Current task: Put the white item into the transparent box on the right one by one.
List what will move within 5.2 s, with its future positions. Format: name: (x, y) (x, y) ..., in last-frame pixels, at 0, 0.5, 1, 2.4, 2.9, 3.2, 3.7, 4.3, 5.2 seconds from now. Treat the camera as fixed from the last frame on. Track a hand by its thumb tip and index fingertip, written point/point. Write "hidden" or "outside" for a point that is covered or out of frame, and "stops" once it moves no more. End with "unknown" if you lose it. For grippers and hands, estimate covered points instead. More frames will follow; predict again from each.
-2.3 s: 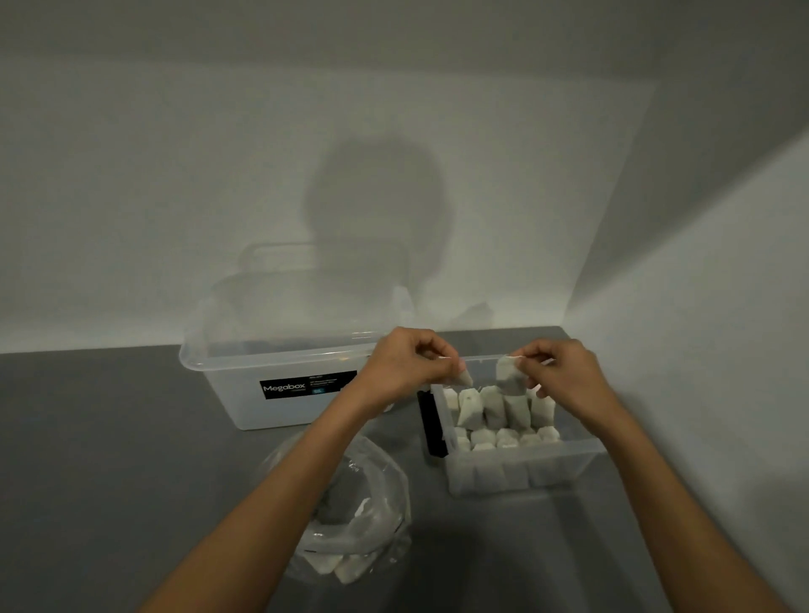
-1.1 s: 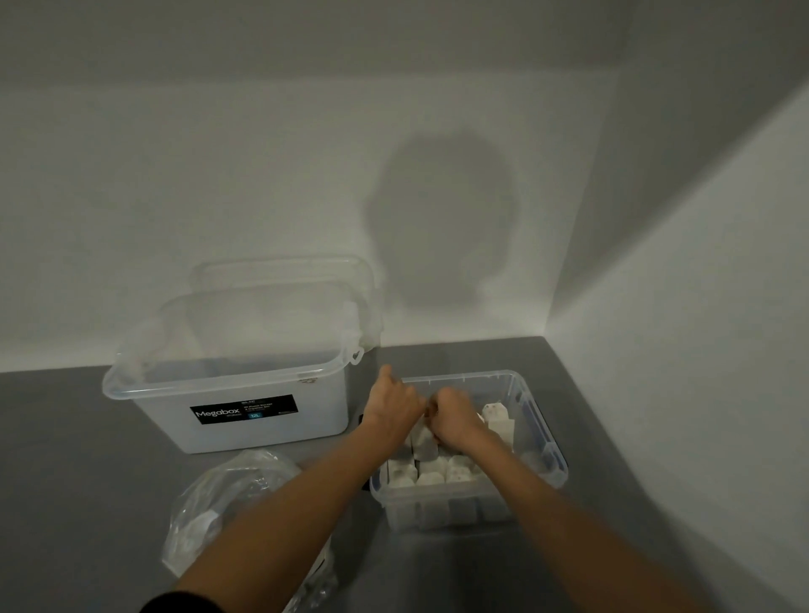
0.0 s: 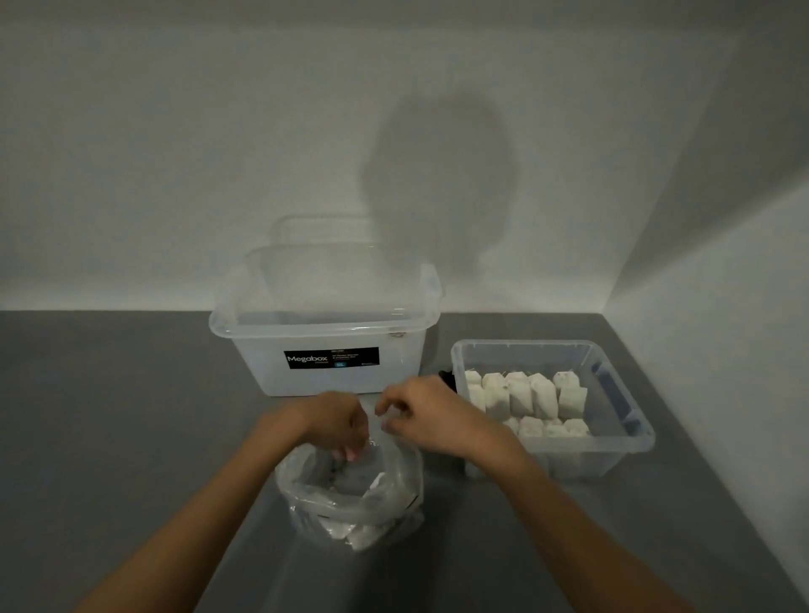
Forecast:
white tea bag: hidden hidden (351, 465) (310, 427) (333, 410) (366, 404) (478, 394) (523, 385) (528, 395)
white tea bag: hidden hidden hidden (367, 418) (369, 410) (387, 410) (512, 388) (600, 357) (552, 406)
left hand: (359, 445)/(364, 455) (388, 488)/(375, 481) (353, 459)/(351, 448) (303, 423)/(315, 425) (351, 400)/(352, 408) (386, 401)/(387, 402) (466, 387)/(467, 390) (498, 380)/(497, 384) (502, 388)/(500, 394)
right hand: (382, 418)/(374, 406) (390, 473)/(378, 448) (397, 471)/(382, 443) (372, 420)/(368, 408) (365, 423)/(380, 395) (383, 417)/(389, 385) (514, 392)/(505, 366) (593, 333)/(590, 330) (539, 382)/(532, 389)

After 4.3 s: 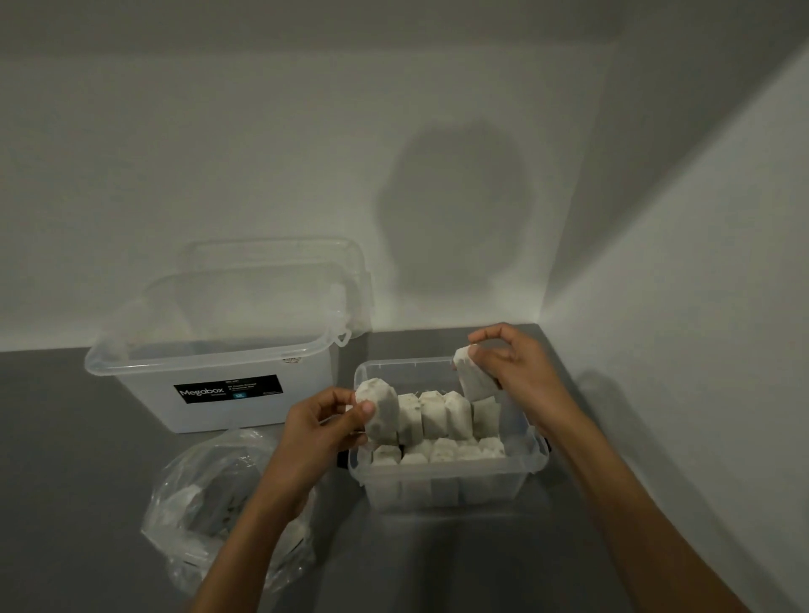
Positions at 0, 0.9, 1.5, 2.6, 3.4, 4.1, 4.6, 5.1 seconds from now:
white tea bag: (378, 409) (380, 419) (413, 417) (413, 416) (409, 421) (410, 432) stops
white tea bag: (475, 373) (461, 425) stops
left hand: (369, 405)/(372, 408) (373, 413)/(374, 419) (410, 407)/(408, 409) (405, 413)/(399, 398) (379, 392)/(382, 387) (365, 391)/(368, 386) (255, 419)/(261, 411) (232, 529)/(242, 515)
right hand: (471, 349)/(468, 345) (450, 400)/(443, 409) (413, 395)/(407, 395) (428, 374)/(424, 374) (420, 406)/(412, 408) (422, 373)/(425, 381) (267, 401)/(264, 406) (261, 510)/(260, 506)

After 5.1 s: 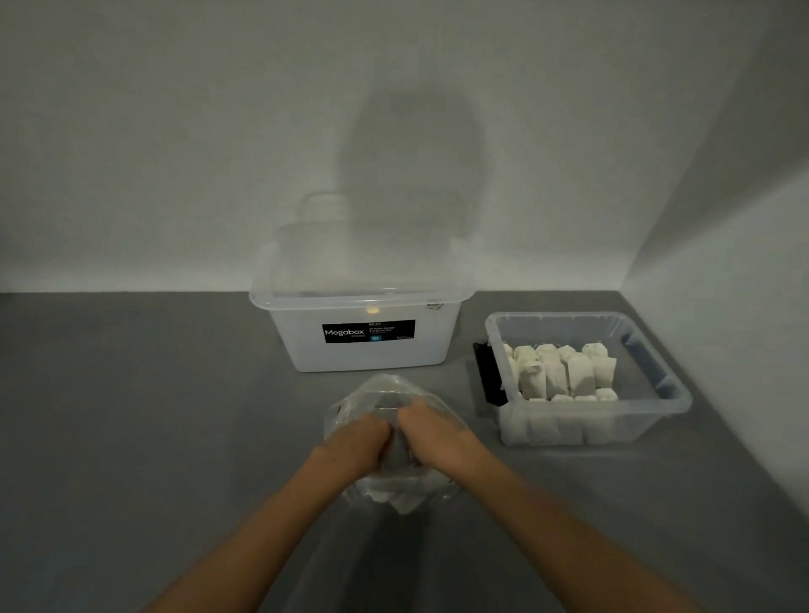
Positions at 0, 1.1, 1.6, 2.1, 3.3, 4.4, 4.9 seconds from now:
white tea bag: hidden (368, 390) (367, 384) (354, 387) (372, 343) (530, 320) (499, 331)
white tea bag: hidden (400, 415) (380, 402) (370, 403) (390, 356) (533, 329) (501, 339)
white tea bag: hidden (385, 500) (385, 500) (385, 500) (440, 364) (600, 335) (522, 374)
left hand: (385, 454)/(386, 443) (367, 401)/(372, 394) (384, 404)/(385, 391) (370, 407)/(369, 396) (403, 361)/(400, 361) (554, 326)/(550, 336) (523, 336)/(517, 347)
right hand: (415, 438)/(408, 436) (416, 404)/(411, 405) (387, 389)/(391, 387) (396, 460)/(400, 443) (453, 377)/(446, 379) (588, 315)/(585, 319) (519, 356)/(518, 364)

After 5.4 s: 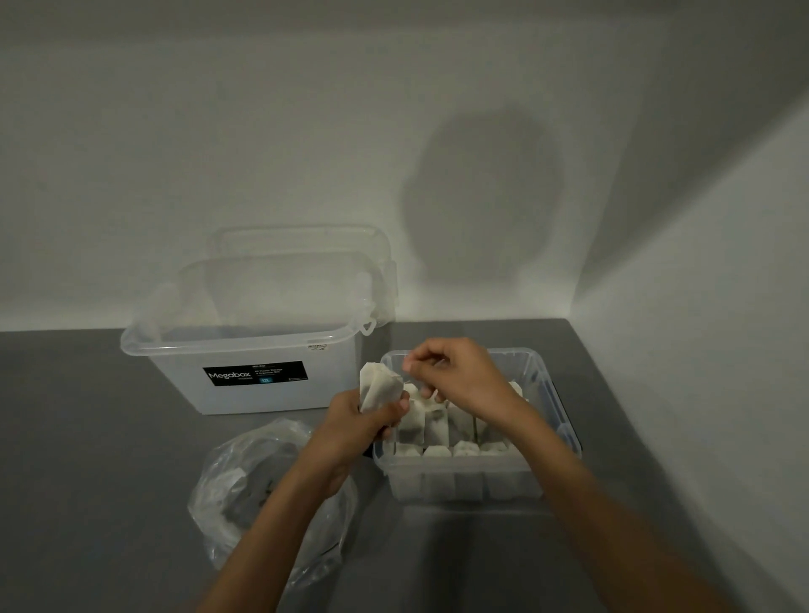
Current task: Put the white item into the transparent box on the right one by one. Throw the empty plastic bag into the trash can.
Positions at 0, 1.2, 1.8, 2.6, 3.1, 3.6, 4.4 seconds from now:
small clear box with black latches: (473, 426) (473, 426) (473, 426) (473, 426) (466, 428) (464, 400) (457, 350)
white tea bag: (373, 382) (389, 389) (461, 395) (470, 423) (481, 412) (481, 412) hidden
white tea bag: (384, 391) (446, 422) (440, 431) (440, 431) (440, 431) (440, 431) hidden
left hand: (407, 398)/(404, 407) (401, 382)/(421, 390) (430, 394)/(439, 391) (418, 393)/(430, 389) (449, 470)/(455, 448) (442, 429)/(447, 415) (437, 359)/(439, 356)
right hand: (405, 362)/(403, 366) (444, 383)/(442, 388) (465, 373)/(460, 380) (484, 392)/(474, 395) (458, 467)/(458, 457) (464, 440)/(457, 424) (456, 360)/(455, 355)

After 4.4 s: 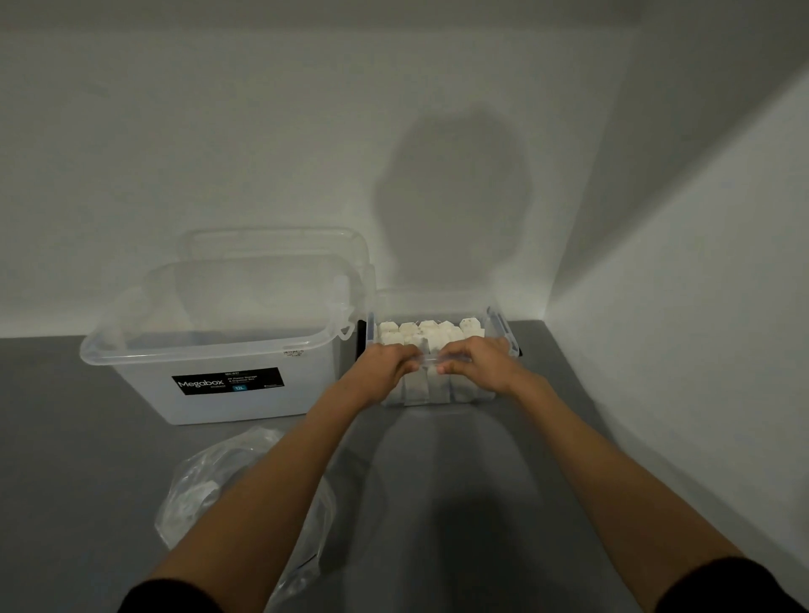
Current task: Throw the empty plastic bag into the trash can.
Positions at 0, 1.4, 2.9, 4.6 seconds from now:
clear plastic bag: (244, 511) (235, 519) outside outside
left hand: (416, 363)/(417, 360) (170, 545)/(202, 454) outside outside
right hand: (435, 364)/(434, 358) (243, 574)/(279, 457) outside outside

